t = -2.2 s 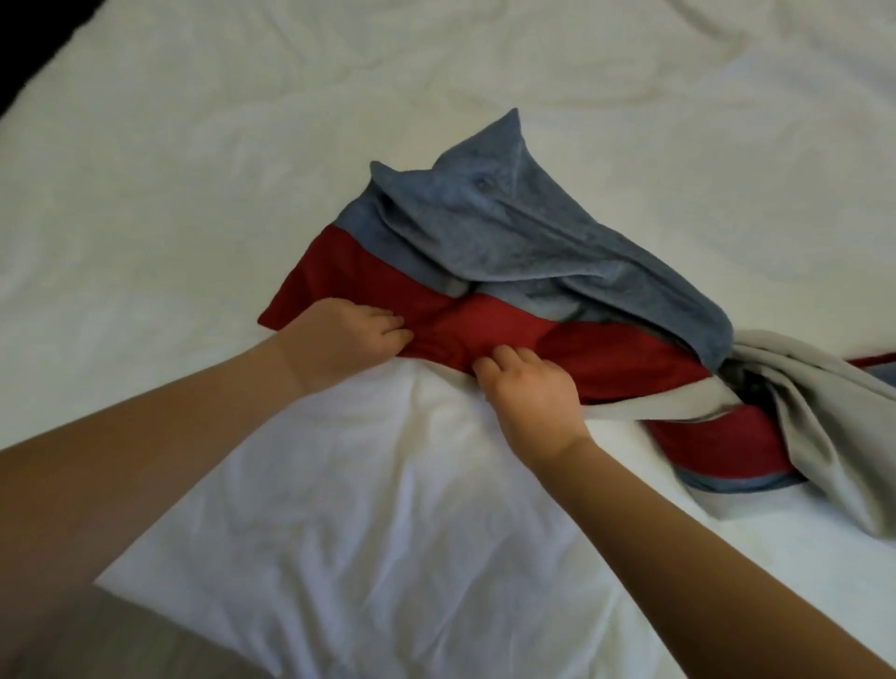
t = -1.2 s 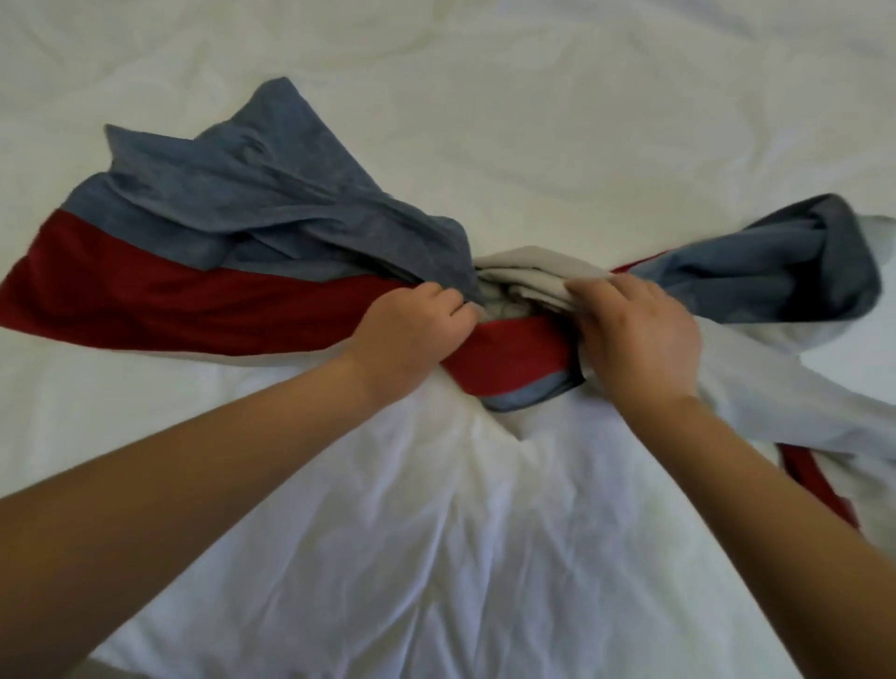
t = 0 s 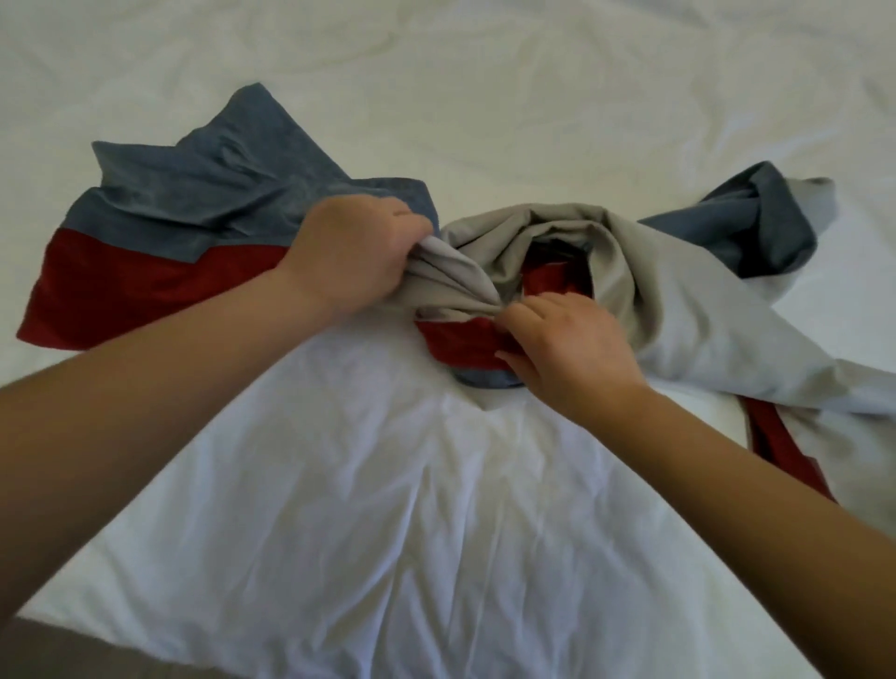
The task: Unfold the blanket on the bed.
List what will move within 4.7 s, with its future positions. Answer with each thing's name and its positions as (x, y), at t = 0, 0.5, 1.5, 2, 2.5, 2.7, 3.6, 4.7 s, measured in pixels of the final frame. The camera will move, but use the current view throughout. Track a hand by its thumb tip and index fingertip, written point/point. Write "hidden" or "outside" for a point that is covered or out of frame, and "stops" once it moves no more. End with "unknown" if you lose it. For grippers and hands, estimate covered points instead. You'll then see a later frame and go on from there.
blue and red blanket with grey backing: (476, 301) (480, 330) (492, 319) (516, 339) (491, 312) (483, 301) (473, 253) (518, 229)
left hand: (405, 237)/(416, 235) (389, 272)/(408, 239) (348, 331)/(355, 314) (503, 300)/(502, 272) (411, 305)/(424, 291) (351, 288)/(360, 275) (445, 197)/(445, 180) (477, 159)/(459, 168)
right hand: (504, 348)/(511, 334) (518, 448)/(538, 437) (638, 222)/(623, 200) (531, 239)/(506, 198) (573, 201)/(560, 204) (651, 179)/(635, 179) (605, 194)/(606, 196) (607, 249)/(603, 264)

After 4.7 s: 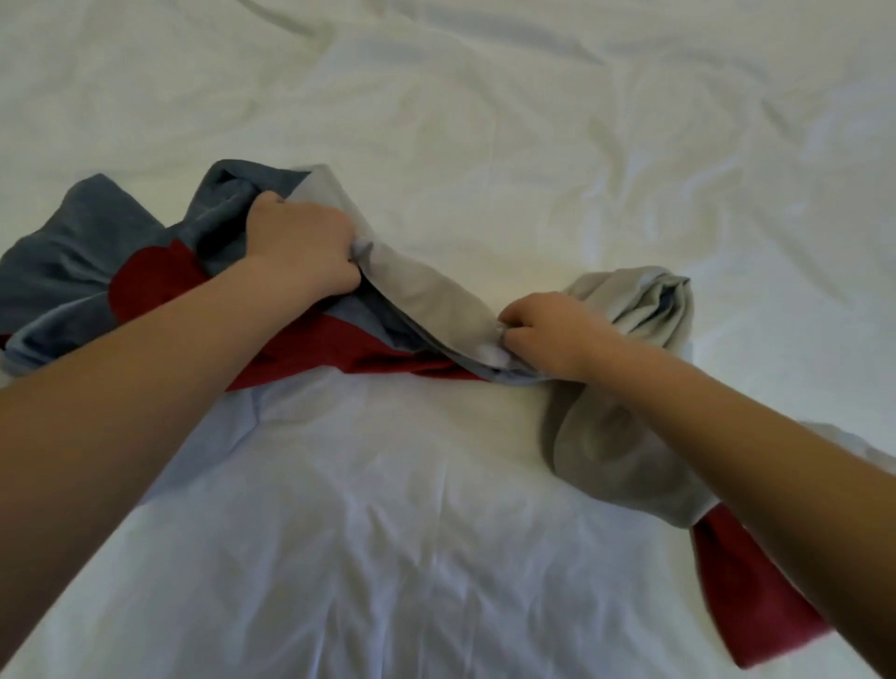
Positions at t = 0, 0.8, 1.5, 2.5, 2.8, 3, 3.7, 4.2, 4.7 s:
blue and red blanket with grey backing: (406, 322) (495, 343) (605, 252) (676, 323) (673, 361) (696, 384) (689, 407) (711, 416) (802, 382)
left hand: (350, 248)/(327, 265) (478, 316)/(479, 298) (610, 242)/(607, 228) (640, 417)/(616, 407) (585, 458)/(583, 437) (679, 498)/(697, 470) (695, 591)/(714, 570) (817, 551)/(799, 549) (878, 410)/(878, 414)
right hand: (507, 333)/(509, 344) (690, 454)/(700, 422) (802, 329)/(805, 309) outside outside (862, 550)/(866, 528) outside/(811, 664) outside/(805, 642) outside

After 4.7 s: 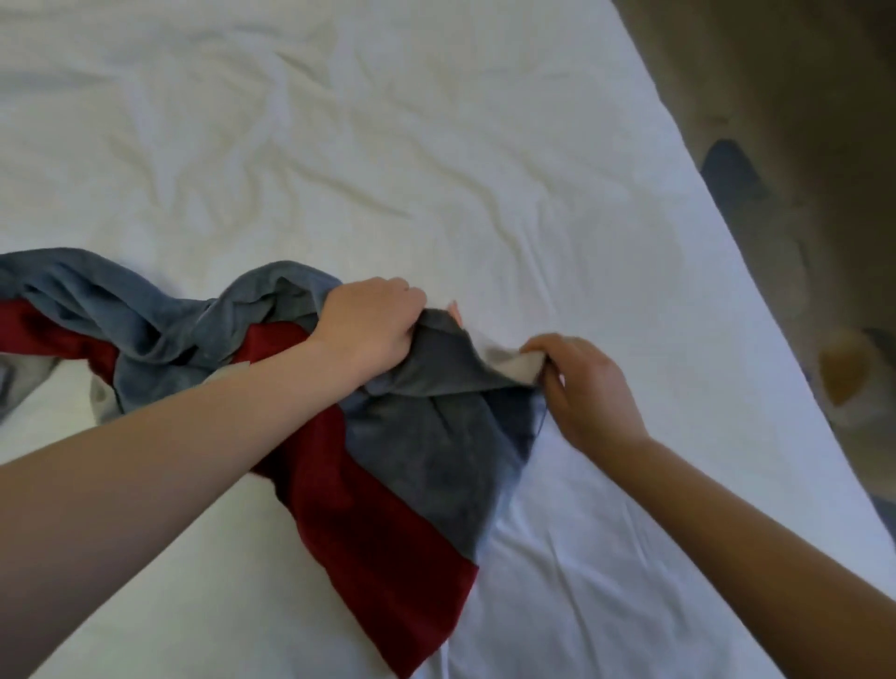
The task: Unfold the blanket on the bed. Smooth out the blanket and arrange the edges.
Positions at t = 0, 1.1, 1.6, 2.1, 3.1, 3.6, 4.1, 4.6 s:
blue and red blanket with grey backing: (266, 329) (344, 328) (315, 345) (307, 388) (408, 441) (537, 467) (572, 446) (643, 480)
left hand: (407, 313)/(403, 318) (411, 499)/(395, 471) (408, 516)/(402, 512) (451, 607)/(455, 569) (563, 608)/(563, 602) (764, 580)/(730, 579) (771, 459)/(776, 452) (747, 399)/(758, 402)
right hand: (546, 367)/(525, 352) (461, 542)/(483, 504) (531, 561)/(521, 544) (551, 595)/(542, 562) (740, 554)/(717, 542) (811, 613)/(773, 589) (838, 504)/(836, 497) (834, 471)/(815, 495)

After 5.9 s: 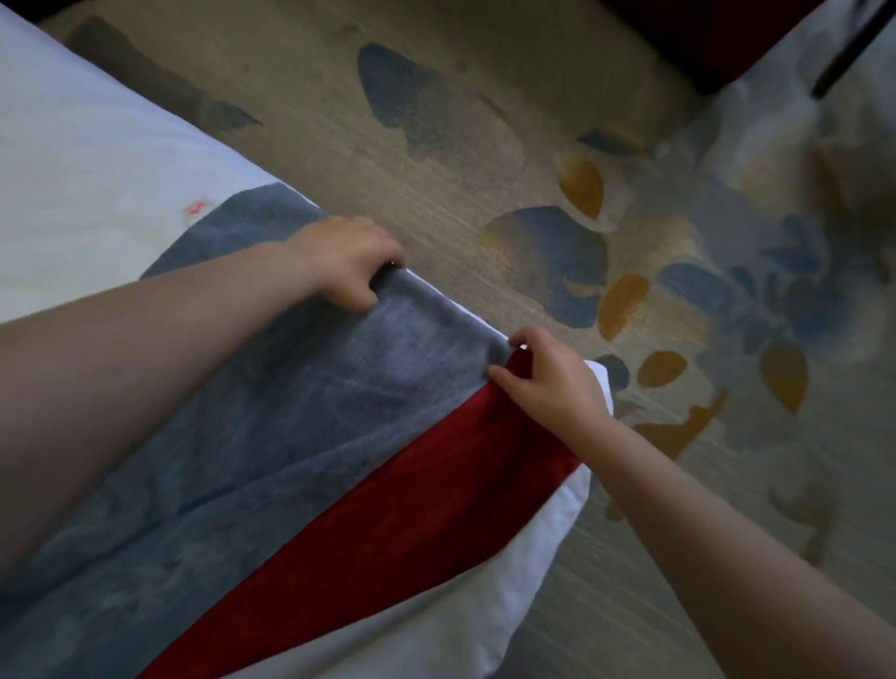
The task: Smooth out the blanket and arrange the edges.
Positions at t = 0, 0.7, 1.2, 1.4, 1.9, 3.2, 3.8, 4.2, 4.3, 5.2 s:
blue and red blanket with grey backing: (266, 455) (264, 501) (121, 548) (123, 578) (185, 619) outside outside outside outside (145, 526)
left hand: (369, 290)/(397, 271) (367, 303)/(378, 281) (309, 426)/(315, 403) (328, 503)/(327, 466) (447, 619)/(432, 620) outside outside outside (22, 669)/(50, 623) outside
right hand: (492, 359)/(507, 344) (452, 350)/(434, 315) (384, 412)/(361, 388) (423, 464)/(417, 456) (565, 517)/(533, 528) outside outside (156, 610)/(181, 585) (175, 520)/(193, 502) (235, 151)/(239, 151)

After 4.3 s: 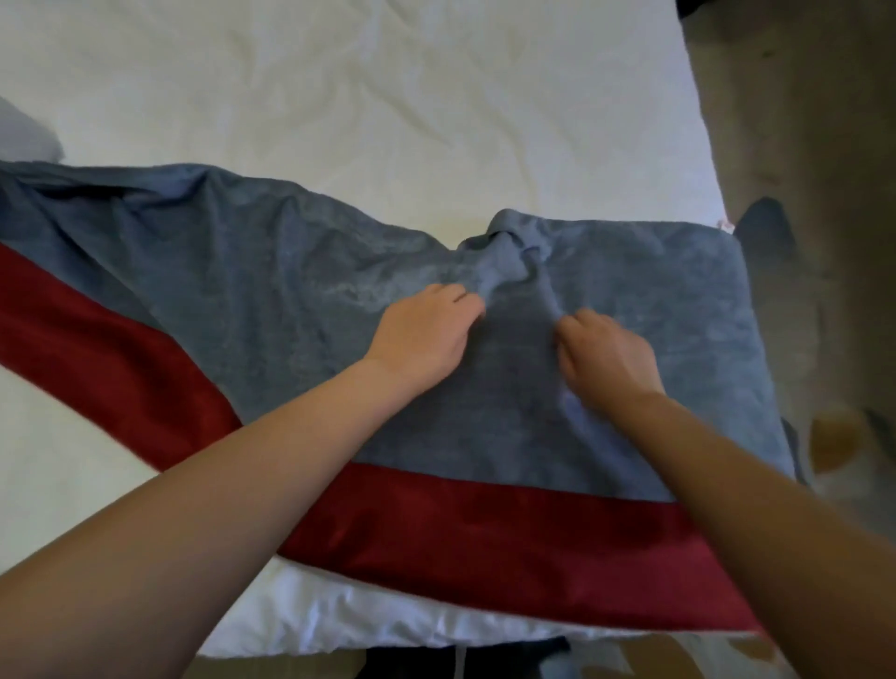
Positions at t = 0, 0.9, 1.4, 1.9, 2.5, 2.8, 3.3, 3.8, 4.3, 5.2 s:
blue and red blanket with grey backing: (343, 329) (504, 312) (514, 287) (533, 268) (535, 288) (436, 267) (468, 307) (466, 321) (372, 334) (195, 370)
left hand: (458, 316)/(477, 311) (519, 176)/(515, 177) (546, 171)/(529, 188) (535, 122)/(527, 139) (561, 163)/(540, 146) (575, 256)/(552, 228) (549, 479)/(540, 451) (601, 523)/(587, 514) (330, 471)/(333, 455) (123, 503)/(138, 489)
right hand: (560, 335)/(566, 336) (748, 197)/(745, 198) (670, 163)/(670, 171) (663, 149)/(671, 150) (661, 179)/(671, 144) (644, 265)/(652, 223) (619, 495)/(633, 464) (724, 528)/(695, 510) (468, 515)/(470, 485) (230, 534)/(219, 518)

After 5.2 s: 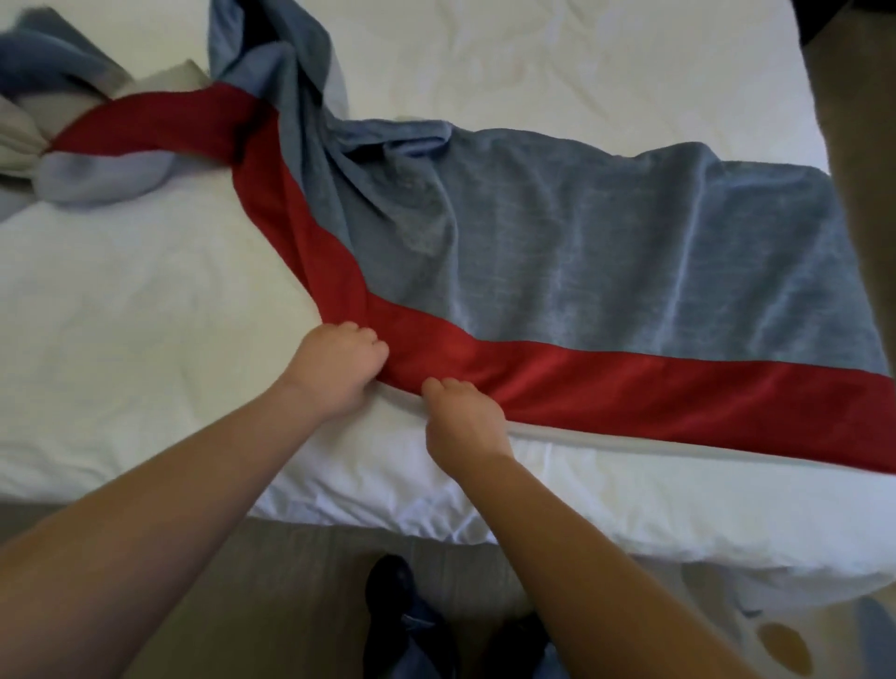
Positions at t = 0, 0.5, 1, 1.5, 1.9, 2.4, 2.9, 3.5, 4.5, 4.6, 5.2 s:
blue and red blanket with grey backing: (434, 266) (433, 249) (543, 278) (549, 256) (535, 255) (510, 245) (400, 218) (260, 170) (255, 186) (257, 178) (278, 177)
left hand: (356, 372)/(365, 363) (437, 334)/(424, 319) (587, 197)/(569, 183) (538, 146)/(531, 142) (518, 141)/(500, 153) (510, 104)/(498, 121) (330, 71)/(327, 65) (194, 131)/(168, 114) (207, 78)/(213, 84) (210, 58)/(213, 63) (244, 48)/(241, 25)
right hand: (442, 415)/(430, 402) (475, 337)/(491, 317) (595, 213)/(602, 192) (644, 163)/(636, 159) (615, 148)/(622, 159) (622, 146)/(615, 136) (381, 116)/(386, 107) (235, 93)/(205, 43) (317, 78)/(341, 104) (343, 82)/(366, 101) (363, 79)/(378, 68)

